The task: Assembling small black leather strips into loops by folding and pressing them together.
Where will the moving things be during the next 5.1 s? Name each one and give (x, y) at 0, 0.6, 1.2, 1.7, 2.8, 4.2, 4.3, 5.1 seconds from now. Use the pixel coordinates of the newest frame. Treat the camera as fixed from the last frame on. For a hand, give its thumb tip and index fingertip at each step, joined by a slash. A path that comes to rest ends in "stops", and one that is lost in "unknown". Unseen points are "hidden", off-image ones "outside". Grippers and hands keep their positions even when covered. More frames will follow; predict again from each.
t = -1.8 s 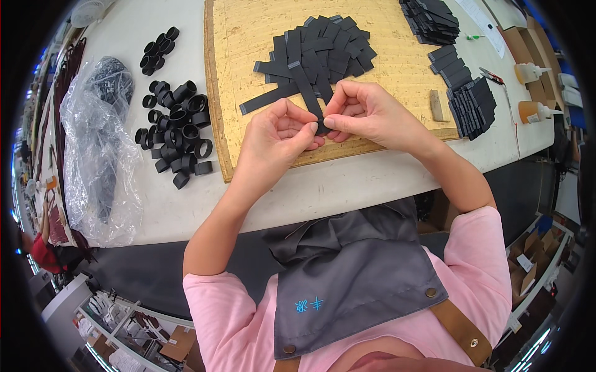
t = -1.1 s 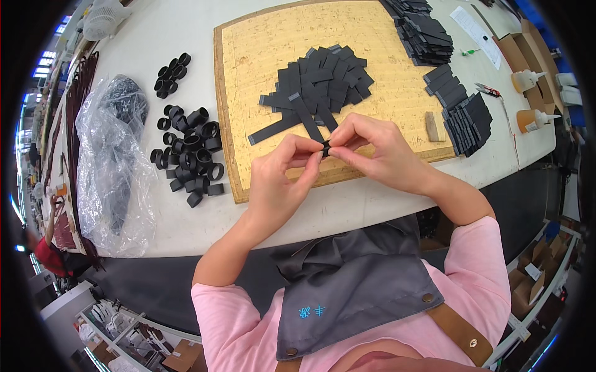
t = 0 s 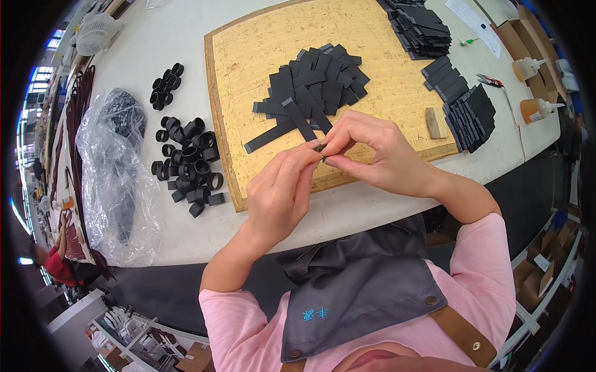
black leather strip: (321, 153) (331, 152) (327, 148) (328, 149) (328, 150) (198, 163) hidden hidden
black leather strip: (270, 136) (270, 136) (270, 136) (270, 136) (270, 136) (271, 135) (276, 137) (326, 140)
left hand: (310, 161)/(314, 152) (325, 163)/(319, 148) (323, 162)/(318, 148) (321, 162)/(315, 149) (323, 161)/(319, 146) (210, 167)/(188, 150) (252, 155)/(238, 144) (304, 138)/(305, 145)
right hand: (335, 162)/(330, 154) (334, 143)/(336, 145) (337, 156)/(330, 142) (336, 157)/(328, 143) (330, 146)/(334, 154) (299, 126)/(280, 115) (297, 124)/(281, 118) (340, 140)/(329, 132)

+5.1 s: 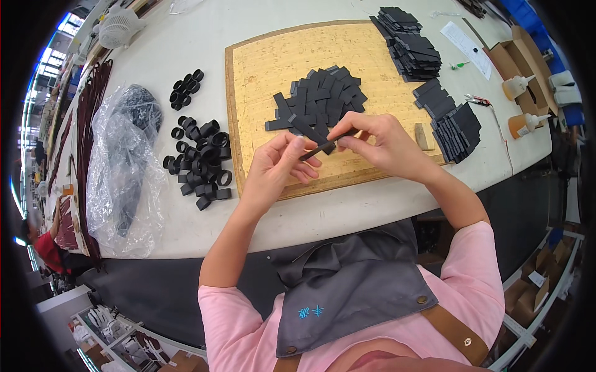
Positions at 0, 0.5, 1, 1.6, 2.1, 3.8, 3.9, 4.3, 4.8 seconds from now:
black leather strip: (328, 145) (329, 164) (328, 162) (326, 169) (325, 168) (323, 162) stops
left hand: (309, 144)/(310, 150) (321, 164)/(322, 159) (320, 174)/(320, 168) (319, 167)/(315, 168) (316, 165)/(315, 165) (313, 172)/(318, 164) (313, 172)/(319, 163) (323, 176)/(320, 162) (324, 173)/(317, 161)
right hand: (340, 147)/(331, 140) (337, 161)/(328, 155) (345, 173)/(337, 159) (334, 170)/(335, 168) (329, 164)/(333, 163) (332, 170)/(331, 160) (332, 169)/(331, 161) (332, 164)/(332, 161) (336, 170)/(327, 157)

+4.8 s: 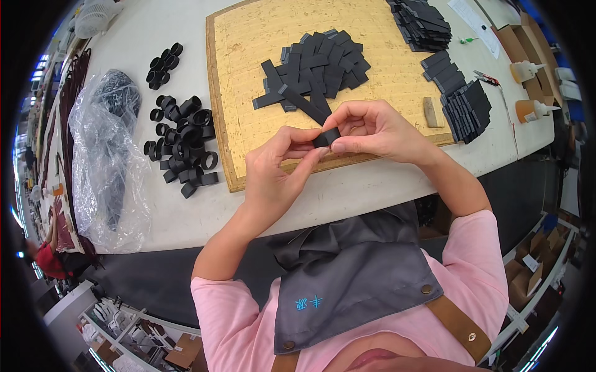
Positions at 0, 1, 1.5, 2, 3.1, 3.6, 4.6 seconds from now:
black leather strip: (326, 139) (328, 143) (332, 136) (325, 146) (312, 144) (313, 142) hidden
left hand: (321, 151)/(313, 137) (323, 154)/(319, 140) (326, 149)/(318, 136) (324, 158)/(315, 142) (316, 150)/(316, 149) (314, 146)/(318, 147) (371, 345)/(382, 337)
right hand: (336, 148)/(325, 133) (331, 148)/(325, 150) (328, 120)/(332, 140) (326, 149)/(336, 150) (322, 141)/(320, 138) (323, 141)/(322, 138) (320, 119)/(319, 107)

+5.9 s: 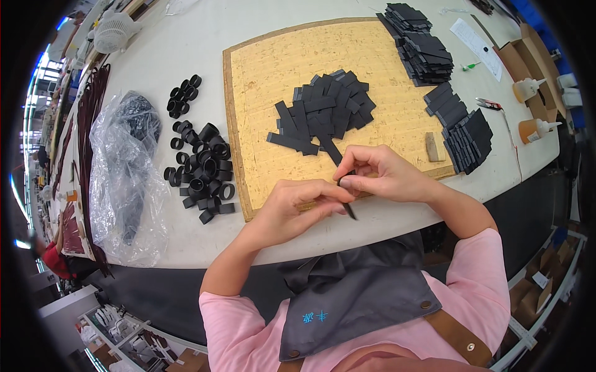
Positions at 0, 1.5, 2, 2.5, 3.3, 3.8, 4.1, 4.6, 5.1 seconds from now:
black leather strip: (343, 191) (330, 175) (330, 175) (330, 175) (333, 176) (334, 182) (335, 178) (336, 177) (340, 181)
left hand: (337, 207)/(346, 193) (322, 172)/(319, 173) unknown
right hand: (346, 188)/(346, 183) (337, 169)/(340, 167) (336, 169)/(341, 168) (336, 169)/(341, 168) (343, 185)/(345, 176) (342, 183)/(339, 177) (344, 187)/(336, 174) (343, 185)/(335, 170) (344, 191)/(339, 182)

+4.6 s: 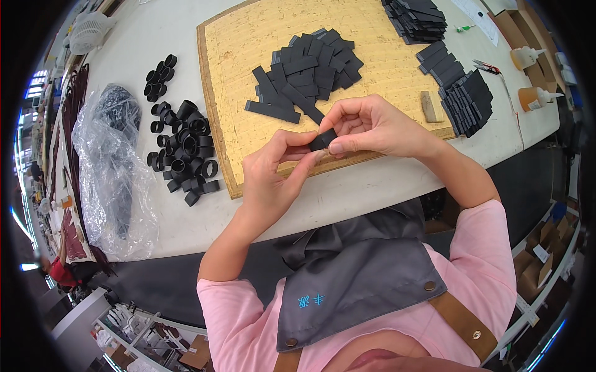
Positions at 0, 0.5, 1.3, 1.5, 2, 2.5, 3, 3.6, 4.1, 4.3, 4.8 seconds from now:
black leather strip: (303, 104) (303, 104) (303, 104) (303, 104) (303, 104) (296, 101) (317, 126) (309, 136) (323, 146) (325, 160) (317, 144)
left hand: (318, 154)/(309, 139) (319, 158)/(314, 142) (321, 148)/(313, 135) (324, 147)/(315, 136) (323, 156)/(314, 143) (263, 130)/(255, 108) (292, 124)/(287, 121) (293, 129)/(289, 119) (314, 168)/(316, 156) (317, 155)/(317, 150) (308, 143)/(305, 143)
right hand: (332, 149)/(322, 134) (333, 157)/(328, 147) (323, 139)/(329, 141) (321, 131)/(331, 137) (321, 148)/(330, 146) (311, 108)/(303, 91) (344, 124)/(347, 108) (328, 138)/(336, 141) (333, 146)/(327, 136) (332, 157)/(322, 154) (325, 141)/(327, 137)

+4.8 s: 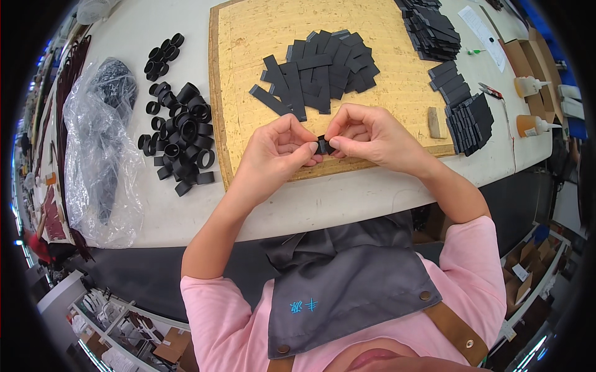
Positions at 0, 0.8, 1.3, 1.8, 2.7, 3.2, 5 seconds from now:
left hand: (314, 144)/(311, 143) (312, 141)/(309, 139) (314, 141)/(310, 141) (313, 151)/(313, 143) (322, 159)/(317, 140) (320, 154)/(314, 139) (325, 164)/(323, 149)
right hand: (333, 144)/(334, 140) (327, 138)/(333, 138) (328, 139)/(334, 138) (333, 148)/(340, 140) (335, 140)/(328, 137) (337, 151)/(328, 133) (333, 159)/(333, 159)

